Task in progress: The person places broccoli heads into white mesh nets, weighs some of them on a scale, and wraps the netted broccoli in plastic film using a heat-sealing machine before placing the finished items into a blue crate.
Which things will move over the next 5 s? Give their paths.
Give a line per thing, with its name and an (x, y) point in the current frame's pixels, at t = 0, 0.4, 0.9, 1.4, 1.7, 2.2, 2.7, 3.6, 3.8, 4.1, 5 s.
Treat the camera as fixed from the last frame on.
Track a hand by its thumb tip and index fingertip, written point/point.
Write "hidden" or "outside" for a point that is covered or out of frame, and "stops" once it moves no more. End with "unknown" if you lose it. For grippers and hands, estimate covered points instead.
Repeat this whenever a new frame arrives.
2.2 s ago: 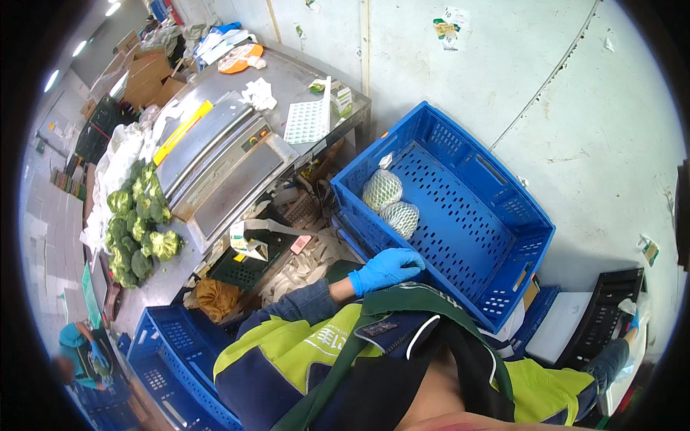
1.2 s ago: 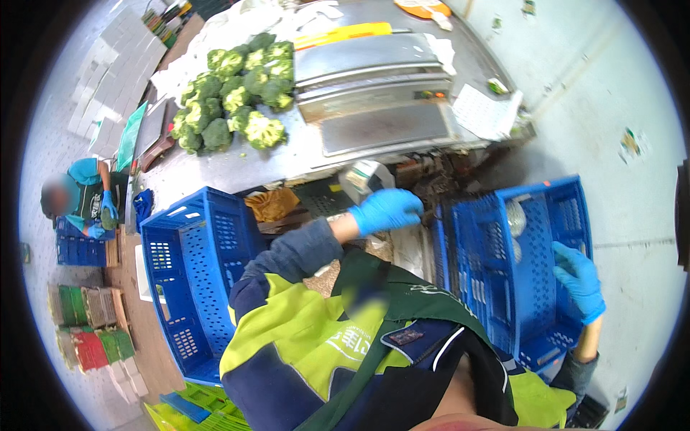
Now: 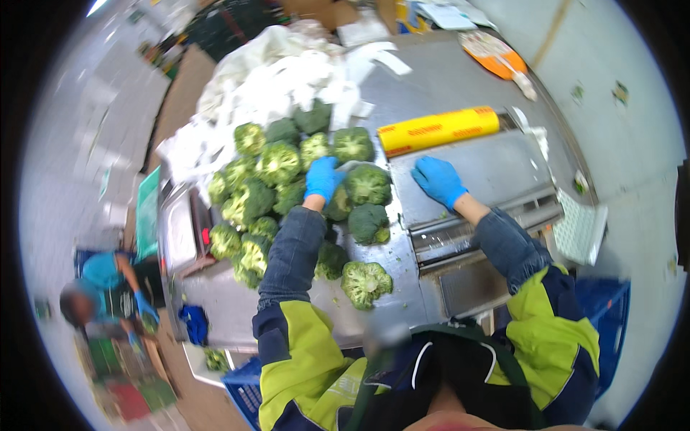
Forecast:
white foam mesh net: (354, 166) (348, 149) (381, 261) (331, 270) (318, 242) (341, 229) (389, 301) (390, 300) (413, 313) (385, 314) (367, 294)
left hand: (346, 169)/(336, 169) (326, 165)/(328, 164) (387, 279)/(385, 274) (355, 297)/(334, 287) (347, 248)/(307, 239) (330, 233)/(326, 221) (362, 286)/(348, 266) (344, 293)/(358, 279) (391, 324)/(388, 307) (354, 321)/(352, 319) (343, 296)/(347, 288)
right hand: (413, 172)/(421, 170) (413, 169)/(417, 166) (387, 257)/(375, 240) (404, 292)/(395, 286) (411, 307)/(402, 301) (411, 284)/(424, 252) (401, 299)/(389, 281) (415, 268)/(407, 269) (408, 283)/(403, 289) (408, 295)/(404, 277) (378, 253)/(361, 257)

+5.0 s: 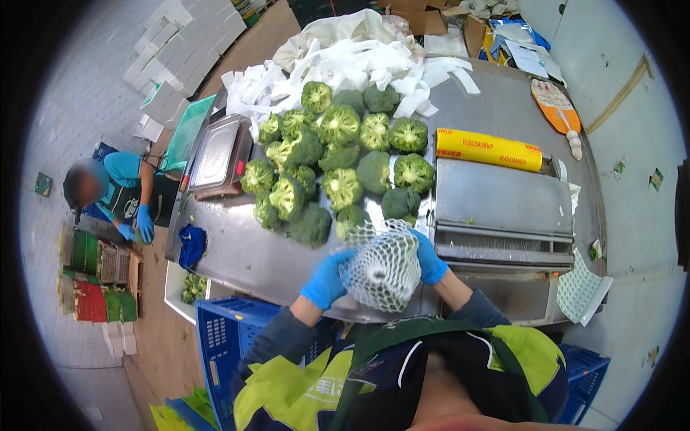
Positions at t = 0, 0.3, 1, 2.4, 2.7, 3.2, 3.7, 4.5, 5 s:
pale green broccoli head: (383, 269) (393, 284) stops
green broccoli head: (351, 223) (351, 223) (351, 223) (351, 223) (359, 225) (354, 245) (350, 274) stops
white foam mesh net: (381, 266) (389, 283) (396, 281) stops
white foam mesh net: hidden hidden (411, 176) (344, 216) (359, 221) (351, 247) (349, 276) stops
white foam mesh net: hidden hidden hidden hidden hidden hidden hidden (398, 276) (388, 310)
left hand: (358, 259)/(364, 254) (361, 153)/(361, 144) (399, 177)/(404, 167) (322, 220)/(326, 216) (335, 218)/(346, 213) (333, 172)/(333, 161) (348, 75)/(337, 70) (399, 243)/(401, 238) (387, 272)/(382, 273)
right hand: (404, 234)/(388, 231) (384, 277)/(381, 265) (425, 196)/(434, 174) (368, 213)/(372, 206) (374, 202)/(369, 207) (364, 241)/(365, 244) (396, 248)/(391, 235) (403, 260)/(411, 223) (398, 280)/(393, 256)

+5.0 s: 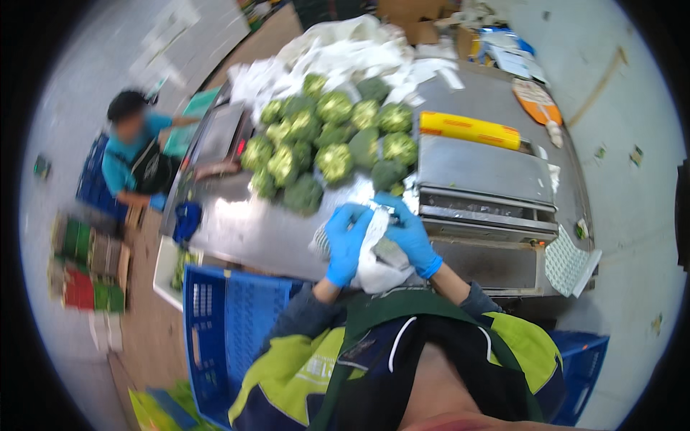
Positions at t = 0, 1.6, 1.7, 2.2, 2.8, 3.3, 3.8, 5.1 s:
dark green broccoli head: (303, 194) (303, 194) (304, 207) (331, 199) (364, 198) (366, 191) stops
green broccoli head: (300, 154) (300, 154) (300, 154) (300, 154) (300, 154) (300, 154) (300, 154) (296, 214)
white foam mesh net: (373, 248) (301, 204) (304, 206) (332, 201) (363, 201) (365, 190) stops
white foam mesh net: hidden hidden hidden hidden hidden (355, 76) (331, 246) (295, 210)
left hand: (371, 216)/(367, 218) (281, 200)/(292, 198) (285, 201)/(298, 201) (297, 188)/(310, 185) (337, 121)/(339, 118) (336, 83)/(329, 75) (351, 217)/(350, 213) (269, 204)/(286, 203)
right hand: (382, 227)/(377, 204) (307, 183)/(316, 175) (313, 181)/(319, 180) (353, 181)/(336, 190) (369, 193)/(367, 190) (403, 174)/(408, 155) (355, 217)/(354, 195) (304, 194)/(312, 195)

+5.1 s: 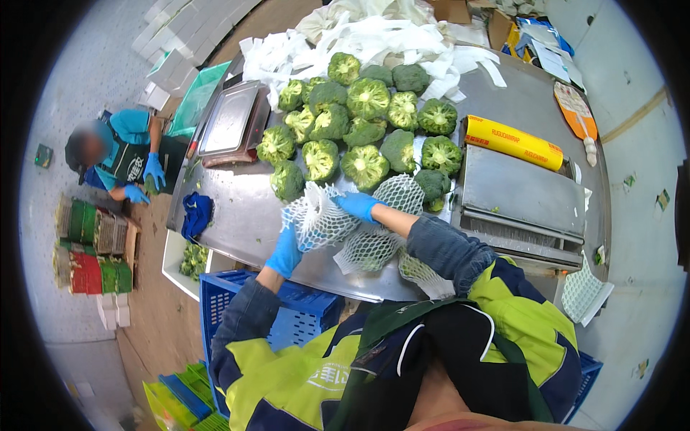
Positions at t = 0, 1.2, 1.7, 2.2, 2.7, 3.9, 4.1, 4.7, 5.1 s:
green broccoli head: (322, 222) (312, 206) stops
light green broccoli head: hidden hidden hidden hidden hidden hidden (285, 152) (335, 187) (362, 194)
white foam mesh net: hidden (450, 76) (467, 93) (447, 245) (448, 252) (310, 162) (285, 149) (335, 188) (362, 194)
left hand: (292, 213)/(310, 209) (443, 100)/(442, 93) (455, 119)/(458, 115) (444, 214)/(441, 182) (427, 205)/(426, 205) (272, 159)/(279, 148) (276, 133)/(280, 128) (310, 162)/(326, 156) (352, 161)/(364, 152)
right hand: (331, 199)/(338, 196) (371, 210)/(368, 204) (459, 198)/(459, 185) (434, 243)/(440, 218) (445, 257)/(440, 233) (338, 145)/(339, 148) (308, 126)/(293, 138) (365, 158)/(353, 163) (393, 200)/(390, 179)

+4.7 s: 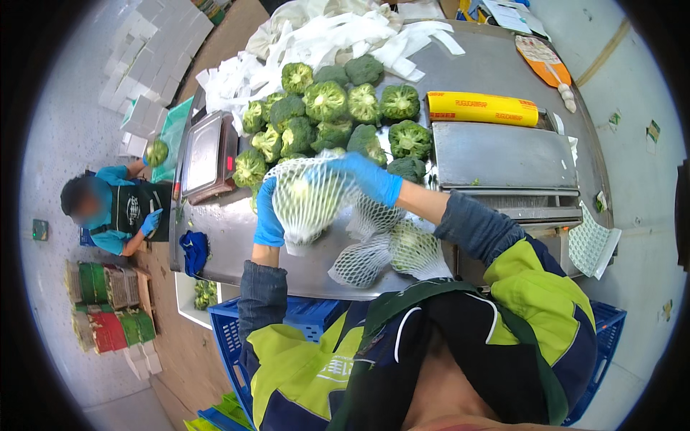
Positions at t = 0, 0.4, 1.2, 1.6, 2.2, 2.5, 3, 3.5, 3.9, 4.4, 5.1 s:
light green broccoli head: (307, 199) (331, 199) stops
dark green broccoli head with stalk: (406, 171) (406, 171) (406, 171) (406, 171) (406, 171) (406, 171) (406, 171) (406, 171) (389, 169) (433, 173) (528, 178)
white foam mesh net: (307, 200) (332, 199) stops
white foam mesh net: hidden hidden (354, 48) (295, 26) (382, 248) (435, 255) (368, 225) (390, 199) (388, 167) (434, 176) (532, 178)
left hand: (280, 180)/(293, 170) (319, 169)/(329, 157) (384, 68)/(377, 65) (316, 52)/(307, 34) (340, 194)/(343, 182) (396, 213)/(395, 212) (381, 199)/(379, 194) (361, 175)/(361, 172) (368, 158)/(366, 159) (385, 152)/(404, 155) (502, 142)/(496, 144)
right hand: (327, 165)/(318, 172) (366, 199)/(359, 178) (393, 183)/(384, 175) (349, 156)/(349, 113) (378, 188)/(372, 157) (404, 211)/(391, 188) (419, 200)/(410, 193) (405, 185)/(407, 169) (387, 147)/(391, 146) (475, 145)/(444, 142) (530, 148)/(525, 138)

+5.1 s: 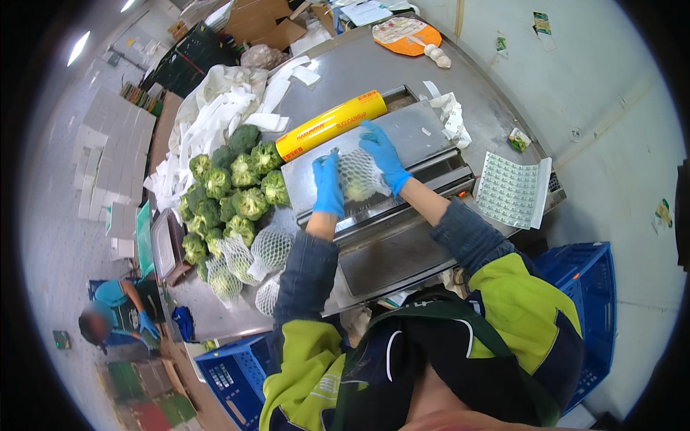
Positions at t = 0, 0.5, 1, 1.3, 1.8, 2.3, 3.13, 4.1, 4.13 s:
dark green broccoli head with stalk: (358, 176) (354, 168) (354, 168) (354, 168) (374, 209) (392, 268) (387, 290) (379, 317) (381, 313)
white foam mesh net: (359, 175) (354, 168) (354, 168) (355, 167) (374, 209) (392, 268) (387, 290) (379, 317) (381, 313)
clear plastic film sheet: hidden (375, 211) (380, 240) (356, 171) (375, 212) (391, 263) (387, 291) (380, 317) (382, 313)
left hand: (326, 157)/(332, 158) (317, 224)/(326, 225) (293, 268)/(301, 263) (361, 201)/(323, 156) (368, 225)/(374, 208) (366, 275)/(377, 273) (361, 278)/(377, 274) (370, 286)/(379, 275) (362, 280)/(370, 267)
right hand: (357, 144)/(355, 136) (416, 176)/(408, 177) (462, 193)/(450, 198) (376, 182)/(360, 137) (402, 228)/(395, 212) (422, 249)/(420, 258) (411, 274)/(403, 267) (417, 287)/(391, 289) (422, 288)/(397, 285)

